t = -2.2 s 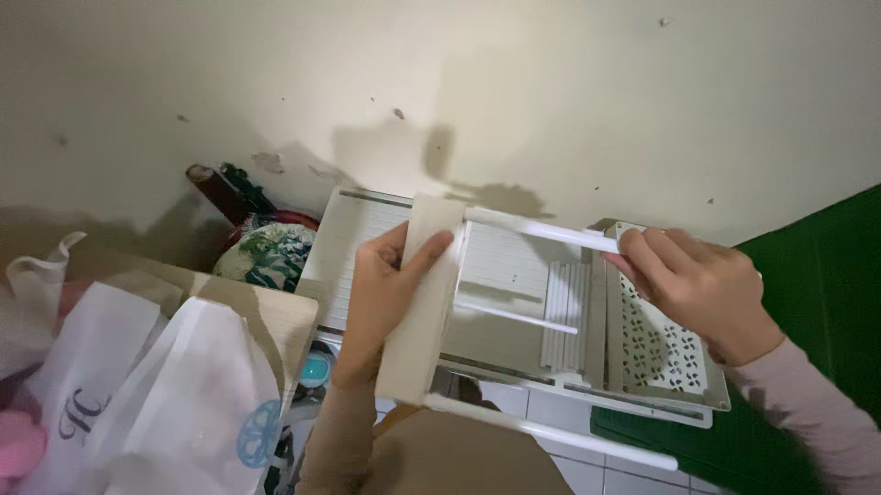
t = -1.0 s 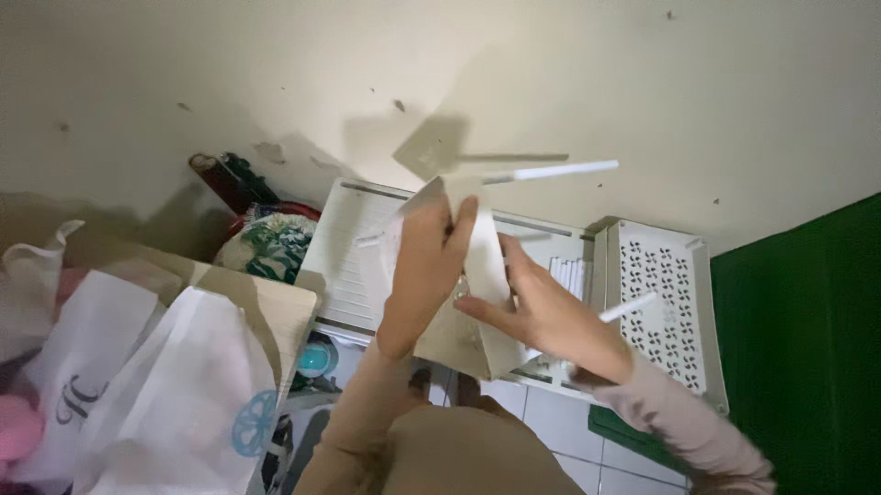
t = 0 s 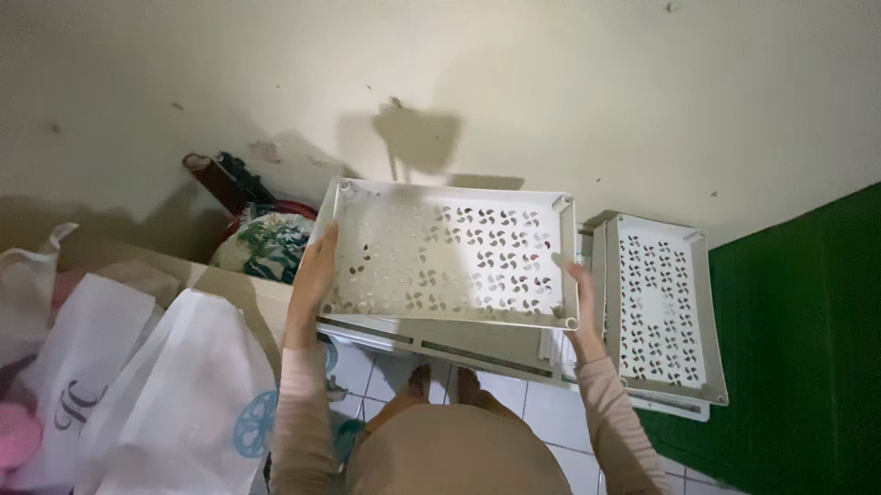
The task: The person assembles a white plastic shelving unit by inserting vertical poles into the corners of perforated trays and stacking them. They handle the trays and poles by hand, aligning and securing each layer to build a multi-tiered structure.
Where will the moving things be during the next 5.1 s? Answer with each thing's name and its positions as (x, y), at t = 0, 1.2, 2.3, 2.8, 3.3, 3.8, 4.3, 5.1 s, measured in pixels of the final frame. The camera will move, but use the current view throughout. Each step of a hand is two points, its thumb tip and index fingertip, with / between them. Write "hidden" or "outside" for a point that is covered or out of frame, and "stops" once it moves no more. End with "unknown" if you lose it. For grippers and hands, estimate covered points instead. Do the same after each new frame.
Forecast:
white perforated tray with legs: (449, 256) (442, 246) (466, 247) (458, 249) stops
white plastic pole: hidden hidden hidden hidden hidden (586, 308) (572, 299) (715, 206)
white plastic pole: hidden (567, 305) (567, 305) (577, 306) (606, 292) (529, 269) (479, 265) (501, 179)
white plastic pole: hidden (560, 304) (560, 304) (571, 304) (597, 286) (520, 264) (471, 261) (497, 176)
white plastic pole: hidden (553, 302) (553, 302) (564, 302) (588, 306) (514, 282) (467, 281) (490, 184)
left hand: (331, 226)/(341, 239) (348, 205)/(345, 223) (546, 322)/(544, 319) (567, 323)/(565, 321) (628, 300)/(636, 290) (538, 268)/(552, 266) (490, 263)/(502, 252) (525, 229)/(511, 233)
right hand: (557, 286)/(565, 265) (580, 276)/(571, 269) (542, 325)/(548, 328) (558, 318)/(561, 328) (590, 338)/(573, 351) (600, 299)/(592, 303) (555, 317)/(561, 314) (643, 233)/(643, 225)

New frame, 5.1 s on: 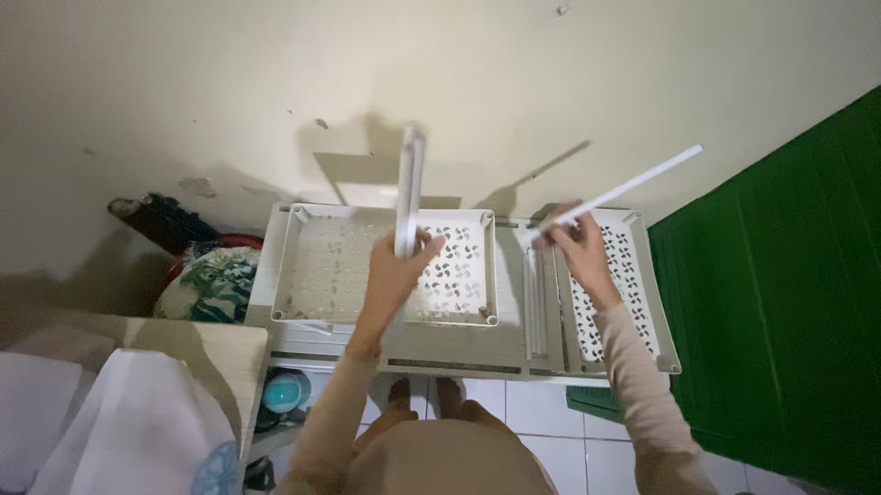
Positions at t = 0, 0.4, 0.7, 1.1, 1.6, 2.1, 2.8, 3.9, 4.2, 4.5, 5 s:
white plastic pole: (613, 194) (540, 166) (524, 161) (508, 177) (511, 200) (515, 182) (584, 141) (543, 197) (516, 199) (513, 197) (507, 190)
white plastic pole: (414, 193) (451, 163) (453, 173) (454, 181) (452, 182) (459, 187) stops
white plastic pole: (409, 190) (447, 157) (448, 166) (450, 171) (449, 173) (456, 179) stops
white plastic pole: (402, 199) (442, 164) (442, 171) (441, 178) (437, 180) (444, 183) stops
left hand: (440, 242)/(429, 246) (438, 212)/(426, 202) (442, 222)/(430, 217) (448, 223)/(438, 216) (450, 225)/(443, 217) (450, 228)/(442, 224) (450, 227)/(445, 219) stops
right hand: (556, 227)/(555, 219) (504, 198)/(503, 195) (497, 197)/(499, 193) (490, 208)/(489, 199) (490, 219)/(491, 210) (489, 213)/(492, 206) (538, 171)/(522, 177) (569, 193)/(566, 185) (539, 186)/(547, 187) (531, 189)/(542, 187) (532, 174)/(544, 177)

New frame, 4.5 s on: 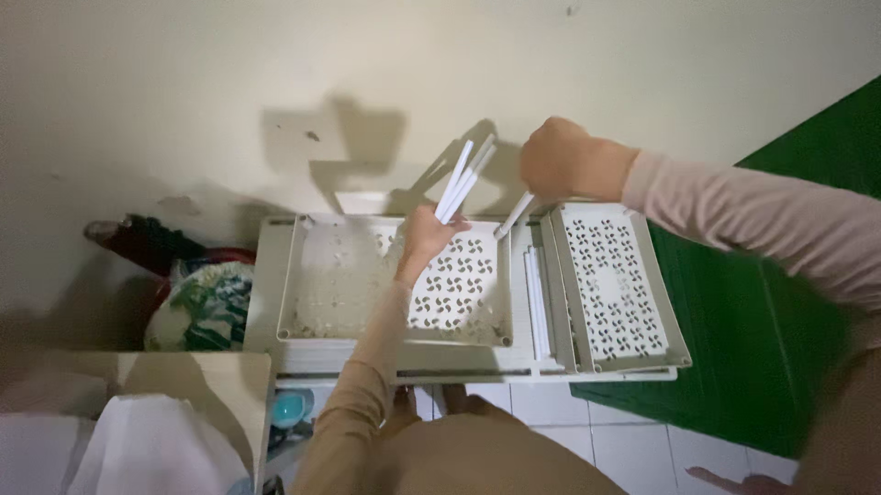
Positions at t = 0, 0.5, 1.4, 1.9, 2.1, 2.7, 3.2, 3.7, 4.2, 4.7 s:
white perforated tray with legs: (396, 279) (396, 279) (396, 279) (396, 279) (396, 279) (396, 279) (396, 279) (396, 279) (428, 257) (434, 258)
white plastic pole: (530, 197) (526, 188) (532, 181) (533, 184) (612, 184) stops
white plastic pole: (469, 184) (466, 184) (463, 180) (460, 183) (436, 162) (561, 226) (615, 304) (600, 310) (600, 301) (610, 306)
white plastic pole: (465, 177) (461, 177) (459, 173) (456, 176) (430, 157) (540, 217) (508, 306) (521, 338) (535, 333) (539, 340)
white plastic pole: (453, 180) (449, 181) (447, 174) (445, 177) (421, 168) (511, 239) (496, 317) (508, 341) (514, 333) (521, 338)
left hand: (466, 229)/(457, 220) (463, 226)/(456, 222) (463, 225)/(455, 217) (465, 224)/(457, 215) (434, 192)/(440, 205) (520, 264)/(529, 247) (514, 339)/(502, 326) (498, 346)/(502, 326) (506, 331)/(517, 310) (505, 330)/(520, 314)
right hand: (547, 187)/(558, 184) (548, 172)/(561, 174) (529, 186)/(518, 186) (526, 185)/(519, 178) (554, 207)/(556, 210) (543, 252)/(529, 235) (608, 308)/(604, 297) (595, 318)/(595, 305) (600, 308)/(598, 295) (610, 315)/(614, 287)

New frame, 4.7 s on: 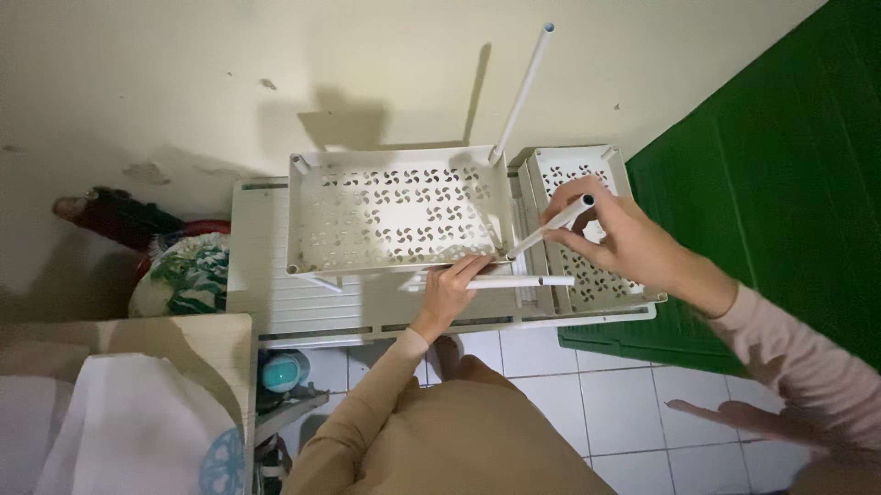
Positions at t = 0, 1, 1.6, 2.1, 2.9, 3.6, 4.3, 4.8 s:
white plastic pole: (551, 227) (553, 232) (556, 215) (566, 230) (564, 235) (547, 238) (550, 236) (561, 242)
left hand: (474, 275)/(486, 257) (474, 273)/(483, 256) (479, 273)/(482, 255) (485, 270)/(487, 255) (489, 282)/(491, 258) (487, 273)/(488, 262) (490, 276)/(490, 256) (499, 270)/(496, 259)
right hand: (550, 236)/(554, 207) (556, 236)/(551, 226) (553, 222)/(554, 211) (585, 235)/(579, 225) (588, 239)/(593, 231) (581, 241)/(593, 239) (561, 237)/(565, 237) (582, 250)/(581, 246)

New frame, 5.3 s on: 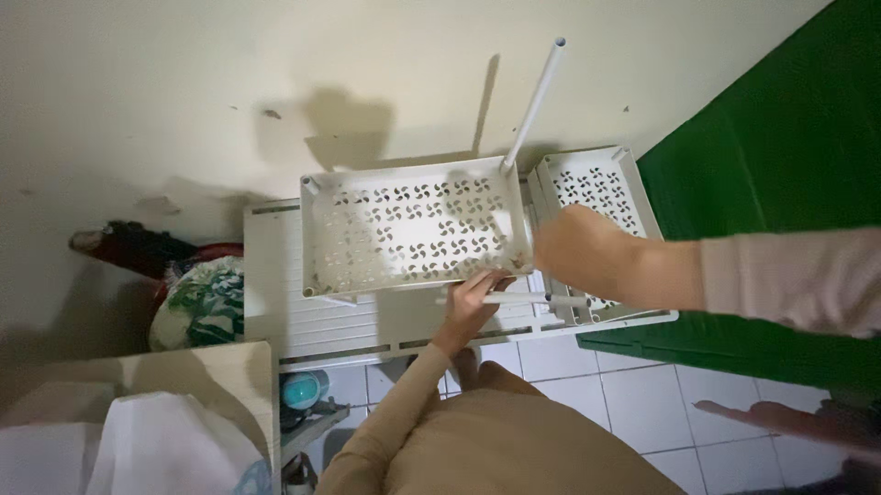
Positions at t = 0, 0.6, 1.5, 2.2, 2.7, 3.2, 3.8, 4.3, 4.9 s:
white perforated tray with legs: (414, 227) (416, 228) (404, 227) (404, 227) (404, 227) (402, 225) (403, 225) (400, 224) (334, 242)
white plastic pole: (563, 253) (571, 245) (540, 240) stops
white plastic pole: (522, 298) (523, 293) (445, 289) (291, 261) (239, 273) (203, 286) (211, 288) (214, 282) (182, 292)
white plastic pole: (504, 298) (499, 293) (434, 297) (245, 346) (288, 299) (304, 264) (310, 266) (305, 262) (169, 208)
left hand: (501, 288)/(502, 276) (504, 298)/(502, 274) (442, 323)/(458, 336) (250, 325)/(276, 313) (292, 276)/(315, 291) (310, 267)/(327, 278) (309, 262)/(327, 279) (306, 262)/(323, 279) (162, 231)/(205, 244)
right hand: (591, 258)/(596, 258) (576, 259)/(591, 236) (445, 314)/(428, 297) (312, 251)/(304, 250) (263, 278)/(261, 269) (237, 296)/(243, 293) (253, 286)/(245, 282) (238, 286)/(241, 275) (306, 213)/(306, 194)

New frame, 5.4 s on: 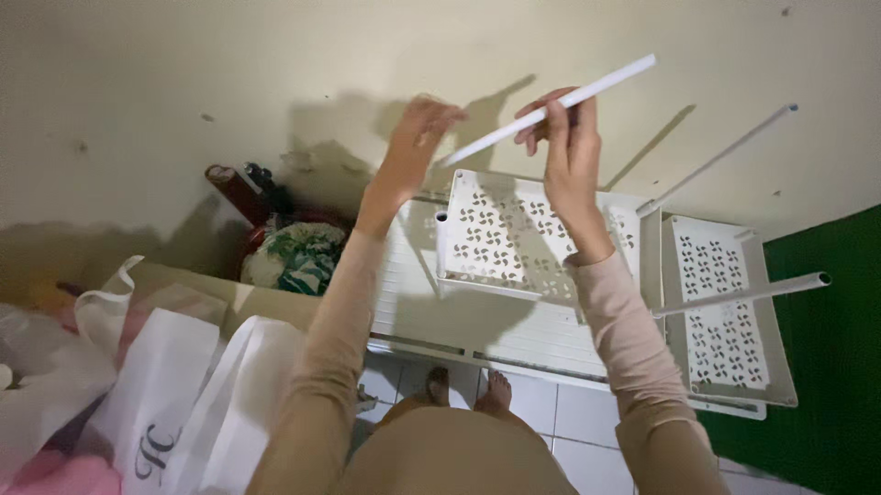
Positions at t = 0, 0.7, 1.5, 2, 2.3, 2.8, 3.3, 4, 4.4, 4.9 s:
white perforated tray with legs: (545, 243) (535, 244) (525, 246) (528, 247) (528, 251) (522, 249) (538, 249) (548, 244) stops
white plastic pole: (551, 110) (473, 119) (444, 125) (456, 131) (465, 127) (450, 103) (472, 144) (480, 127) (459, 141) (485, 128)
left hand: (449, 127)/(452, 123) (456, 191)/(460, 196) (453, 178)/(453, 173) (456, 180)/(453, 176) (454, 183)/(452, 174) (450, 176)/(446, 167) (451, 182)/(450, 178) (455, 185)/(456, 180) (453, 186)/(454, 184) (456, 180)/(452, 166)
right hand: (554, 102)/(542, 100) (471, 119)/(475, 109) (449, 137)/(440, 123) (457, 144)/(455, 128) (457, 143)/(458, 127) (431, 93)/(415, 32) (473, 164)/(465, 165) (481, 154)/(478, 146) (468, 165)/(466, 161) (476, 155)/(482, 149)

